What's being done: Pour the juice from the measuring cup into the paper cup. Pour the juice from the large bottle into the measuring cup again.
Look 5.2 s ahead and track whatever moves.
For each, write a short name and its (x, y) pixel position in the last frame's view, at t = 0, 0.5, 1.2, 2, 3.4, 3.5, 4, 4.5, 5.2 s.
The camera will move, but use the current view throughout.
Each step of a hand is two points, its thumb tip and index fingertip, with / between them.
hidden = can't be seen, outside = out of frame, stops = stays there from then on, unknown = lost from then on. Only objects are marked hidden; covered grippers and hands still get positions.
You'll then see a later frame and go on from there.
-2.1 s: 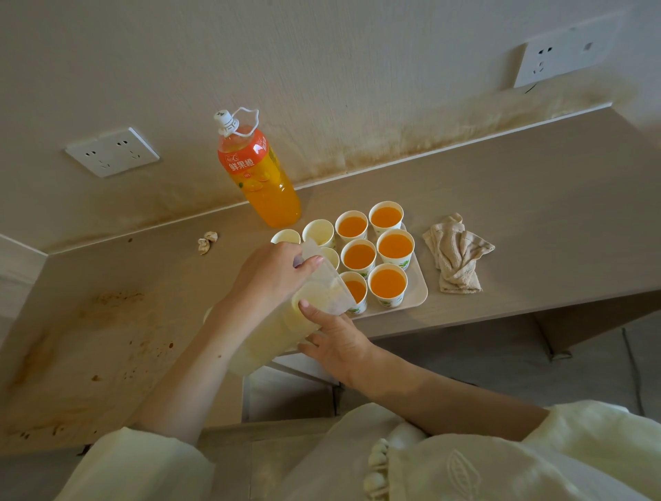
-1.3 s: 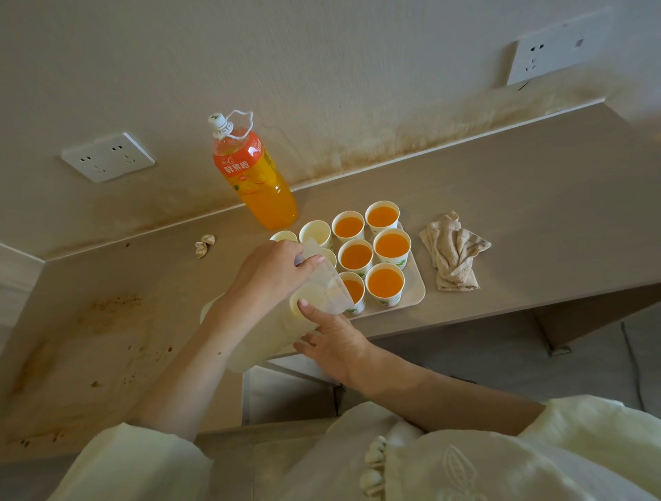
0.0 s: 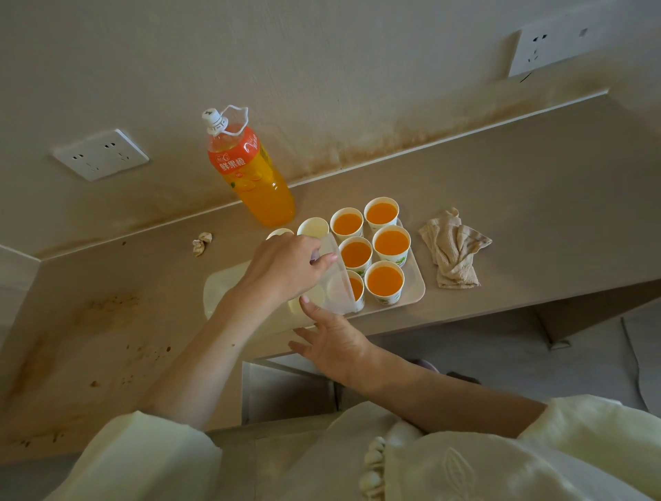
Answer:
translucent plastic measuring cup: (284, 294) (284, 308) (255, 300) (326, 126) (338, 151) (334, 146) stops
left hand: (335, 246)/(307, 265) (302, 258)/(273, 279) (213, 247)/(216, 282) (276, 130)/(293, 141) (293, 148)/(295, 150) (269, 134)/(269, 137) (218, 114)/(224, 113) (221, 110)/(215, 120) (219, 120)/(200, 122)
right hand: (292, 301)/(301, 294) (285, 316)/(303, 293) (258, 314)/(294, 270) (335, 148)/(355, 100) (360, 136)/(374, 105) (341, 115)/(349, 80) (222, 157)/(226, 127) (223, 155)/(229, 126) (227, 159)/(230, 130)

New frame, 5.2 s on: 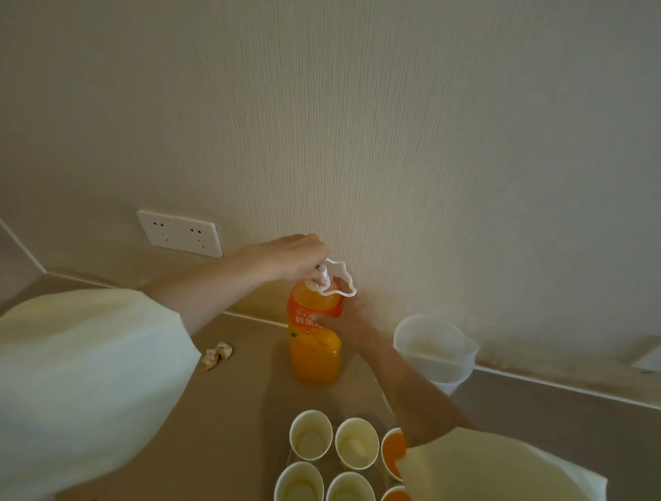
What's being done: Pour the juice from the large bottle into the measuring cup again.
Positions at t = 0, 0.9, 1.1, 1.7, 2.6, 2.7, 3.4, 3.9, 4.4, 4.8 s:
small white bottle cap: (319, 269) (319, 269) (317, 267) (343, 288) (352, 283) (353, 278) (274, 335) (270, 397) (269, 402) (269, 407)
left hand: (323, 279)/(304, 276) (328, 272)/(309, 267) (323, 272)/(313, 270) (292, 271)/(287, 260) (355, 284)/(348, 276) (359, 278)/(352, 266) (284, 335)/(282, 315) (264, 399)/(270, 373) (275, 398)/(274, 369) (314, 356)/(298, 310)
right hand: (307, 315)/(323, 282) (309, 314)/(322, 281) (309, 314)/(323, 279) (310, 316)/(324, 282) (309, 317)/(327, 286) (309, 315)/(325, 288) (302, 316)/(319, 283) (313, 317)/(323, 282) (311, 319)/(355, 269) (333, 315)/(344, 289)

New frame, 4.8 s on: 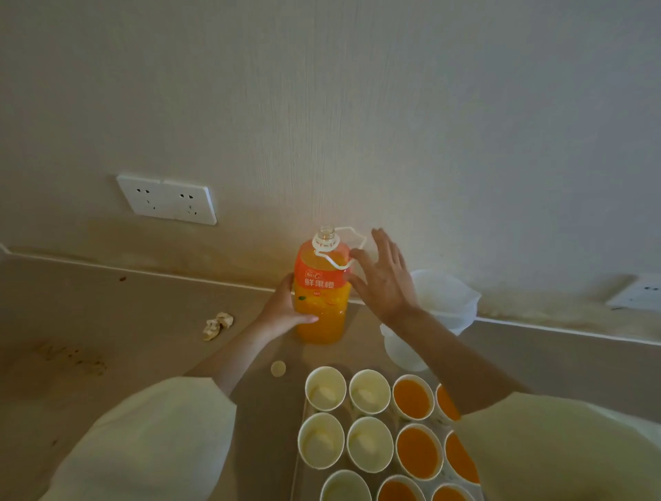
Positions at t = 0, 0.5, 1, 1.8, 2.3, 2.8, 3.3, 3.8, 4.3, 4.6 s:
large orange juice bottle: (322, 290) (326, 290) (348, 289) (325, 295) (320, 312) (321, 314) (324, 318) stops
left hand: (323, 316)/(302, 272) (333, 315)/(311, 270) (357, 310)/(334, 264) (325, 321)/(331, 251) (323, 335)/(342, 261) (325, 332)/(345, 261) (329, 336)/(350, 262) (332, 336)/(354, 261) stops
right hand: (343, 273)/(352, 247) (344, 272)/(351, 258) (383, 280)/(387, 260) (342, 293)/(364, 260) (350, 328)/(361, 276) (357, 333)/(369, 279) (357, 334)/(374, 282) stops

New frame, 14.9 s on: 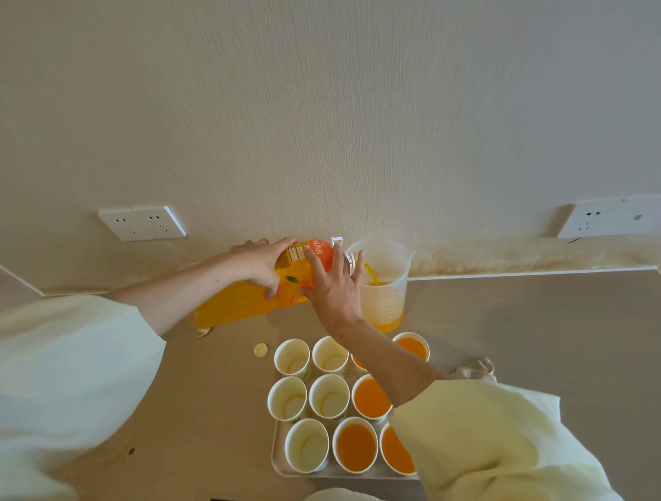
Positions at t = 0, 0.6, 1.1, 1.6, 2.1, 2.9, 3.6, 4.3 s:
large orange juice bottle: (272, 284) (273, 285) (275, 283) (274, 282) (274, 283) (274, 295) (272, 271) (275, 277)
left hand: (271, 300)/(291, 234) (271, 300)/(292, 234) (270, 300)/(292, 233) (271, 299)/(293, 234) (271, 299)/(293, 233) (282, 311)/(281, 245) (272, 295)/(262, 259) (270, 332)/(255, 299)
right hand: (302, 295)/(313, 249) (302, 295)/(313, 249) (302, 292)/(313, 247) (303, 292)/(314, 247) (302, 297)/(314, 250) (305, 293)/(299, 243) (261, 284)/(291, 248) (267, 287)/(294, 256)

